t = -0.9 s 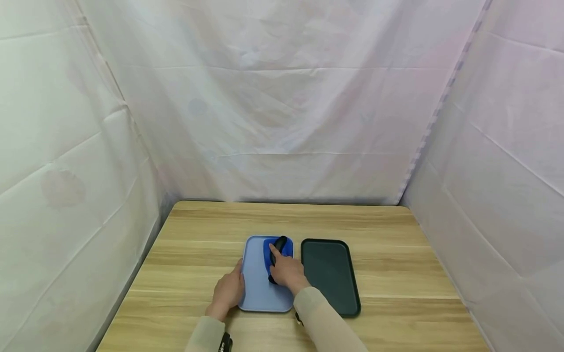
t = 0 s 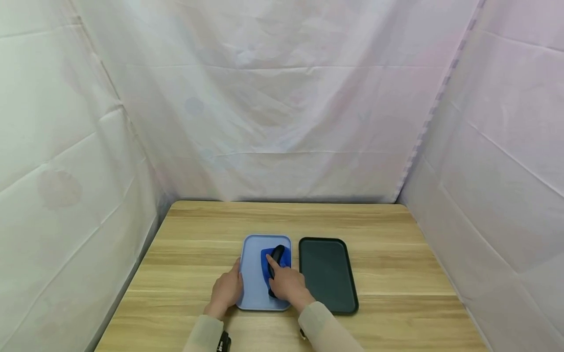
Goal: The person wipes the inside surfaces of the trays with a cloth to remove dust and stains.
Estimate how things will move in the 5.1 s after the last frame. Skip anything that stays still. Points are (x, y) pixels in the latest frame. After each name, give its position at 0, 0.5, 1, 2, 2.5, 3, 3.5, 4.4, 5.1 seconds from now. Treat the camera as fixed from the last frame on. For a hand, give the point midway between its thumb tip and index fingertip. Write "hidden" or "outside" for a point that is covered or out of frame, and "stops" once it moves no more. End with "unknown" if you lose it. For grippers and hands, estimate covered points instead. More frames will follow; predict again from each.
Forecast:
blue and black cloth: (276, 267) (275, 274) (273, 275) (262, 274) (259, 273) (257, 271) (256, 266) (257, 258) (259, 254)
right hand: (266, 270) (265, 278) (261, 279) (248, 276) (244, 275) (243, 275) (242, 269) (245, 259) (247, 254)

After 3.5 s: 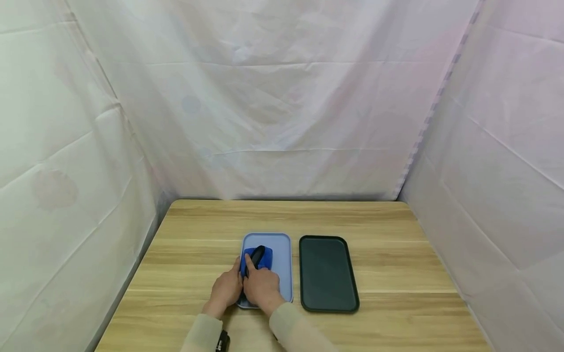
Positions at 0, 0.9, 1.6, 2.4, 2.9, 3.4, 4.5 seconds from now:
blue and black cloth: (256, 265) (257, 257) (259, 252) (268, 250) (273, 250) (275, 252) (276, 258)
right hand: (242, 268) (245, 258) (247, 253) (257, 251) (262, 251) (264, 252) (264, 259)

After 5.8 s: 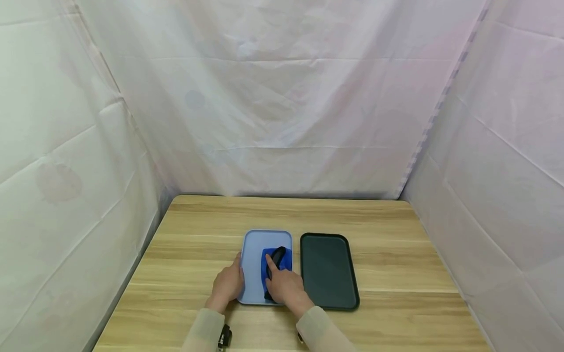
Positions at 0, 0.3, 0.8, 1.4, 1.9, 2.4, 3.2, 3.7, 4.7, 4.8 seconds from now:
blue and black cloth: (276, 267) (275, 269) (270, 271) (263, 270) (259, 269) (257, 268) (257, 262) (258, 257) (262, 251) (263, 250)
right hand: (264, 269) (264, 272) (257, 274) (249, 272) (246, 273) (243, 271) (245, 264) (246, 258) (250, 251) (252, 251)

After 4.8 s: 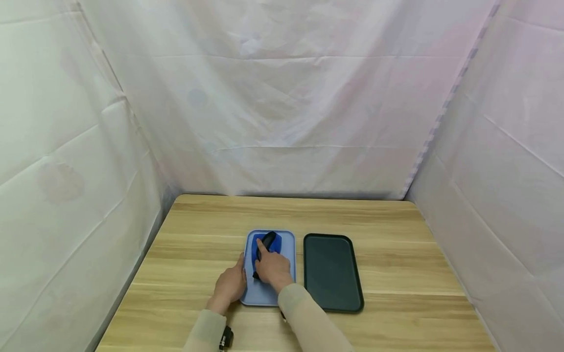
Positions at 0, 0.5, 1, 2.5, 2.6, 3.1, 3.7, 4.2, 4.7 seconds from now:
blue and black cloth: (266, 250) (273, 250) (277, 251) (279, 253) (279, 253) (279, 252) (295, 254) (318, 254) (332, 257)
left hand: (243, 263) (242, 263) (242, 263) (242, 264) (241, 264) (242, 263) (280, 276) (298, 281) (304, 284)
right hand: (255, 252) (262, 251) (266, 252) (271, 254) (271, 255) (272, 255) (288, 258) (311, 256) (330, 256)

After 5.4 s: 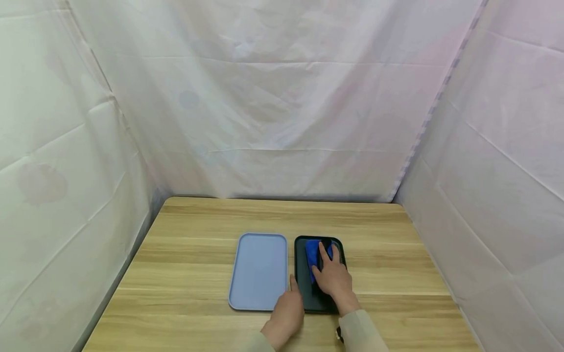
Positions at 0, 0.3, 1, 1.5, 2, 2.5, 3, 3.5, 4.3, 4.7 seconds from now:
blue and black cloth: (322, 258) (321, 258) (320, 258) (320, 258) (318, 257) (314, 256) (312, 256) (311, 259) (312, 264) (312, 267)
right hand: (317, 256) (316, 256) (312, 255) (311, 253) (309, 252) (305, 251) (303, 251) (303, 255) (304, 261) (305, 264)

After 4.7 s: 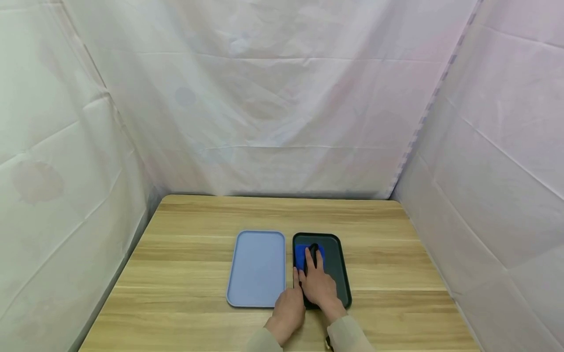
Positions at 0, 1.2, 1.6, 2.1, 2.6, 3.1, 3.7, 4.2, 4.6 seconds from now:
blue and black cloth: (310, 264) (312, 271) (317, 271) (321, 272) (324, 272) (326, 272) (329, 271) (328, 267) (327, 263)
right hand: (303, 261) (305, 270) (310, 270) (316, 270) (319, 271) (322, 271) (324, 269) (324, 265) (323, 260)

